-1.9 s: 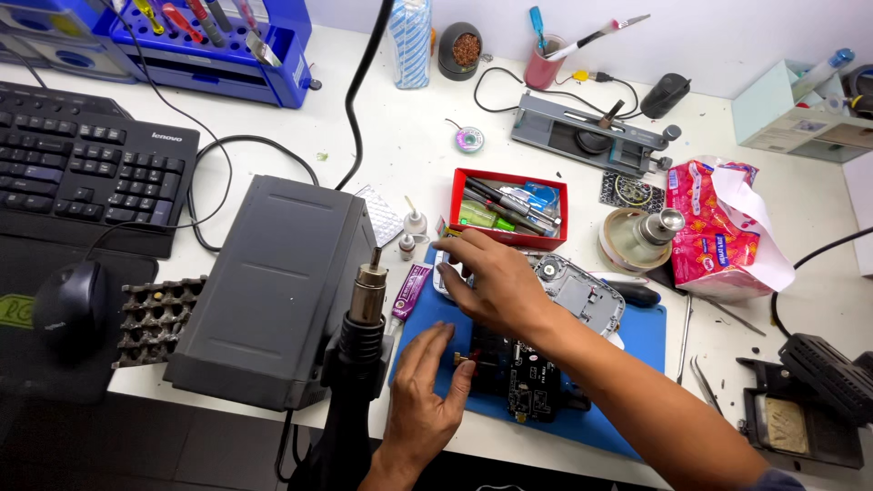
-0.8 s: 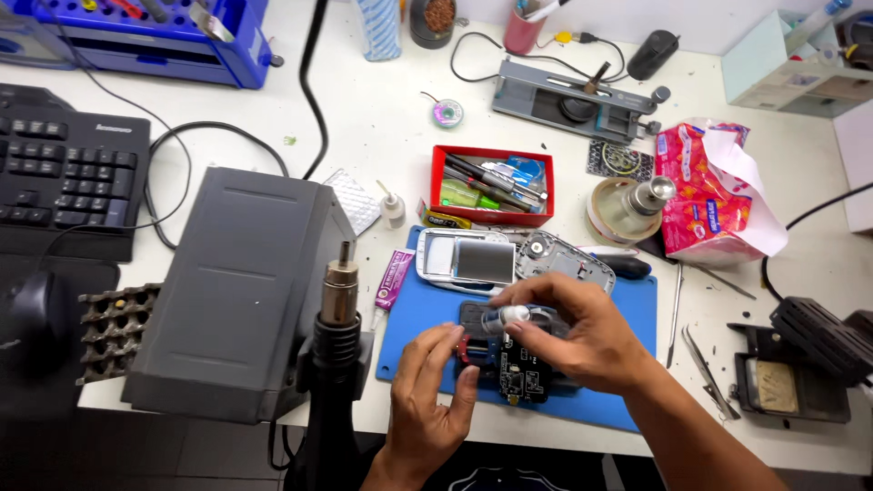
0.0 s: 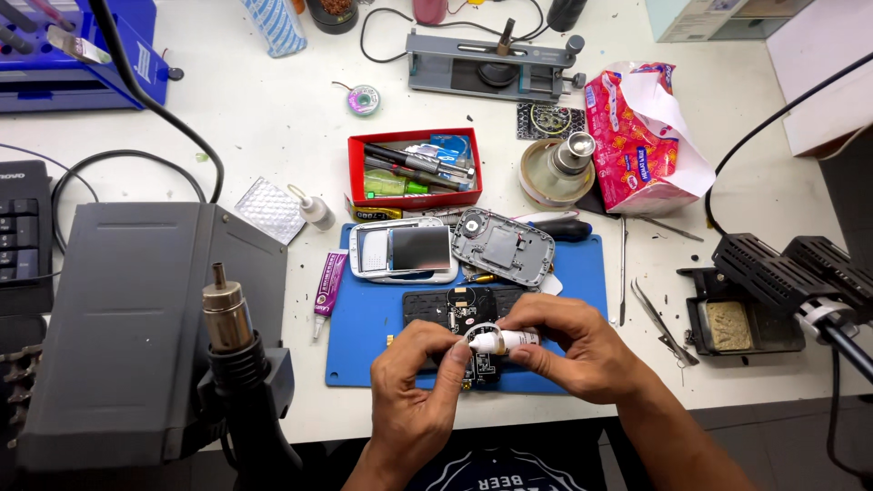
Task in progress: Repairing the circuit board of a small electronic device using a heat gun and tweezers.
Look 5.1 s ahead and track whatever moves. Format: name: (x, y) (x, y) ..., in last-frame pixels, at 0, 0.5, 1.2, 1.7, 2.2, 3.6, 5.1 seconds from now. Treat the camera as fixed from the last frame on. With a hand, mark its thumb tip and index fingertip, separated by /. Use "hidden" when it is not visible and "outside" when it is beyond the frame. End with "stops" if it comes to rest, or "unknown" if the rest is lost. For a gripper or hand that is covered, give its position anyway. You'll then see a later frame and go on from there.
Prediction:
small white dropper bottle: (505, 341) (523, 350) (563, 301) (541, 298) (531, 333) (526, 341) (525, 341)
left hand: (463, 345)/(467, 352) (459, 332)/(452, 359) (473, 397)/(438, 308) (474, 378)/(435, 299) (475, 382)/(432, 299) (433, 345)/(429, 303) (433, 345)/(430, 303)
right hand: (512, 351)/(499, 329) (529, 356)/(511, 339) (583, 304)/(568, 294) (554, 297)/(541, 288) (534, 335)/(529, 323) (520, 344)/(526, 338) (522, 343)/(526, 338)

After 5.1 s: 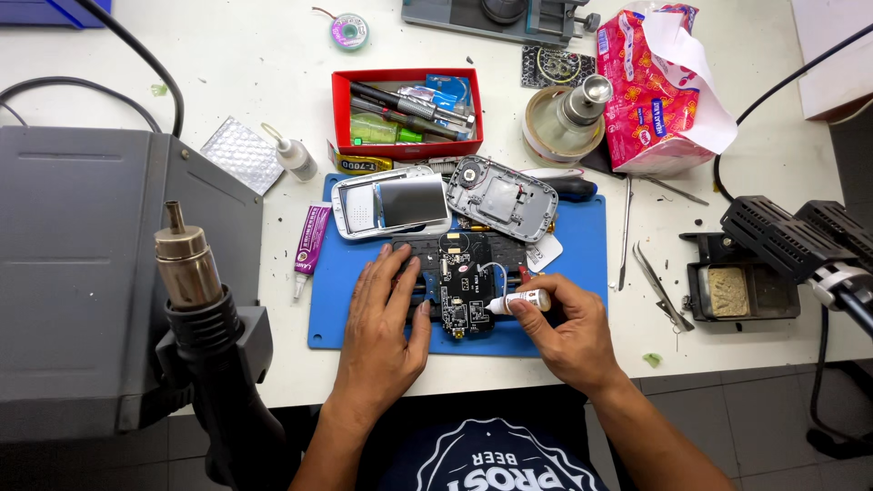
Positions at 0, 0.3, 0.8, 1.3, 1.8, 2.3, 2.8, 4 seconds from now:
small white dropper bottle: (520, 303) (526, 300) (522, 307) (521, 309) (520, 309) (526, 306) (536, 305) (562, 293)
right hand: (516, 305)/(519, 299) (527, 302)/(525, 292) (517, 309)/(519, 304) (517, 310)/(519, 307) (518, 310)/(519, 304) (528, 308)/(524, 298) (539, 321)/(543, 297) (600, 291)/(579, 259)

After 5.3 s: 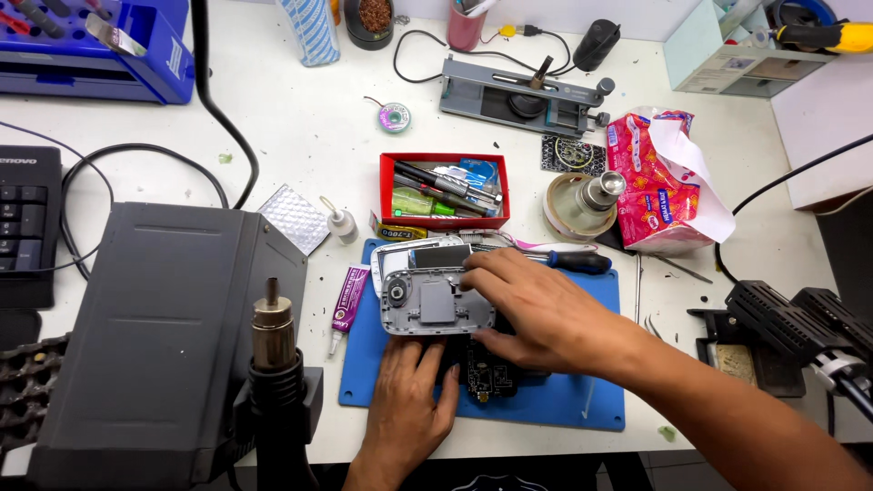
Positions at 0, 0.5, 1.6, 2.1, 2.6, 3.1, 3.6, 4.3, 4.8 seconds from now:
small white dropper bottle: (581, 362) (581, 362) (581, 362) (581, 362) (581, 362) (581, 362) (581, 362) (581, 362) (602, 315)
grey plastic phone housing: (436, 301) (394, 281) (399, 270) stops
thin green-handled metal tool: hidden hidden (488, 251) (491, 249) (490, 248) (533, 255) (662, 330) (620, 363) (627, 319)
right hand: (476, 338)/(464, 285) (431, 313)/(427, 274) (510, 274)/(521, 260) (513, 257)/(525, 256) (514, 261)/(522, 257) (598, 267)/(583, 266) (657, 375)/(638, 325) (597, 379)/(581, 347) (593, 326)/(597, 306)

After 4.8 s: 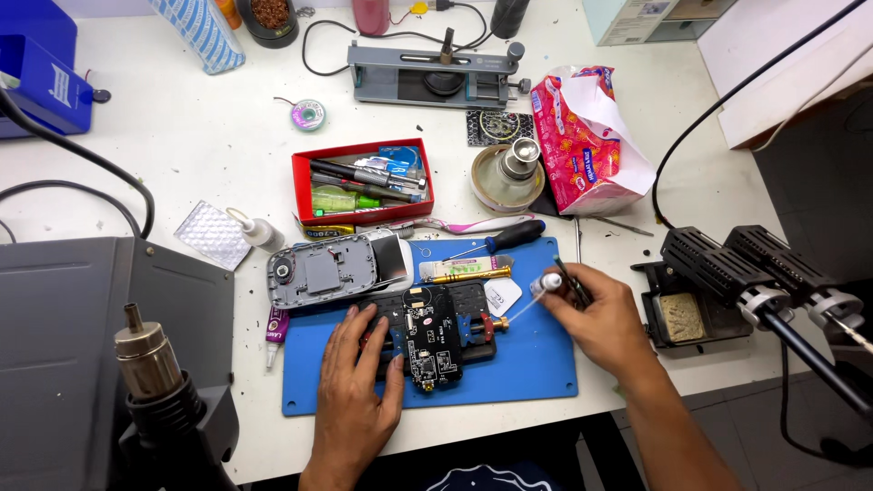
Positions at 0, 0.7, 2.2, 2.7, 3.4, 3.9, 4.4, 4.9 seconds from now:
thin green-handled metal tool: (572, 284) (534, 326) outside (390, 468) (582, 297) (571, 295) (544, 330) (545, 330)
black heat gun: (170, 426) (170, 426) (214, 447) (315, 453) (358, 423) (321, 468) (322, 428) (324, 371)
left hand: (396, 358)/(388, 320) (392, 369)/(378, 331) (387, 407)/(353, 368) outside/(264, 470) (384, 442)/(335, 421) (383, 451)/(340, 423) (411, 399)/(381, 371) (414, 355)/(384, 337)
right hand: (539, 296)/(543, 276) (512, 325)/(507, 338) outside outside (560, 321)/(518, 312) (558, 303)/(538, 300) (511, 343)/(510, 331) (507, 335)/(512, 329)

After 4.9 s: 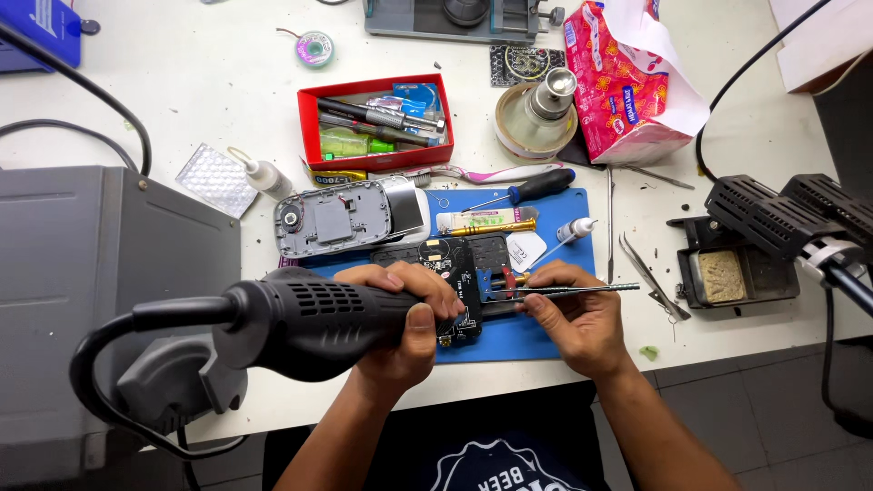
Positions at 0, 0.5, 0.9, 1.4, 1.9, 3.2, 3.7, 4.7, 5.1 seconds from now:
thin green-handled metal tool: (566, 291) (563, 292) (564, 294) (548, 297) (554, 294) stops
black heat gun: (327, 323) (349, 320) (351, 346) (322, 308) (351, 310) (352, 325) (435, 288) (450, 262) (454, 267)
left hand: (427, 309)/(394, 290) (447, 309)/(412, 291) (442, 317)/(405, 305) (430, 292)/(398, 277) (449, 295)/(418, 279) (454, 303)/(428, 283) (499, 290)/(482, 286) (511, 276)/(501, 302) (508, 272)/(486, 308)

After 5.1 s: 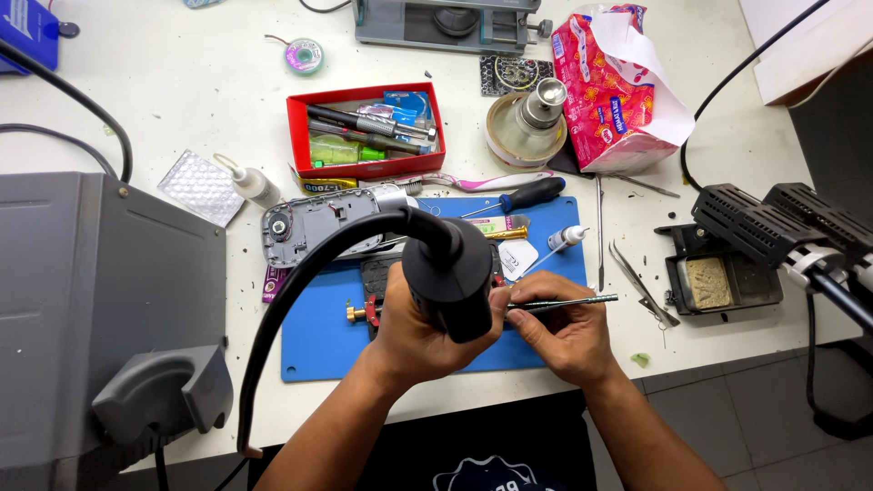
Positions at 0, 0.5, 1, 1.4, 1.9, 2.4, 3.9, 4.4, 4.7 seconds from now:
thin green-handled metal tool: (551, 303) (550, 303) (544, 305) (535, 313) (534, 315) (546, 308) (532, 317) stops
black heat gun: (450, 277) (451, 277) (400, 275) (334, 282) (341, 277) (375, 258) (342, 284) (354, 286) (352, 282)
left hand: (504, 281)/(482, 318) (508, 282)/(484, 316) (476, 286)/(471, 300) (440, 284)/(429, 287) (441, 282)/(431, 285) (459, 279)/(450, 280) (443, 284)/(429, 285) stops
right hand: (507, 310)/(512, 304) (507, 308)/(512, 303) (502, 316)/(508, 305) (496, 320)/(503, 312) (493, 321)/(501, 316) (506, 313)/(515, 310) (494, 324)/(501, 315) stops

